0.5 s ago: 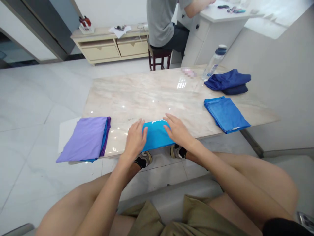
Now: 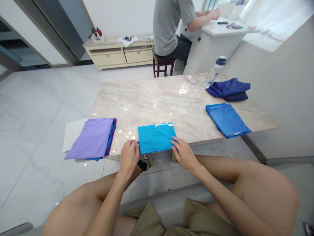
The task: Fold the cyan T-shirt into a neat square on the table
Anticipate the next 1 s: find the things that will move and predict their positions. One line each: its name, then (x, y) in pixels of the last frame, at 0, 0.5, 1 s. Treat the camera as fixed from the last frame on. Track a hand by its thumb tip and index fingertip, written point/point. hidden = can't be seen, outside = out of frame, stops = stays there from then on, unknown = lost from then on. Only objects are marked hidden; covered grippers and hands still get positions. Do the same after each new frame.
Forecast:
left hand: (139, 144)/(141, 141) (123, 148)/(125, 149) (131, 151)/(133, 152)
right hand: (173, 146)/(168, 140) (167, 131)/(170, 132) (164, 134)/(165, 133)

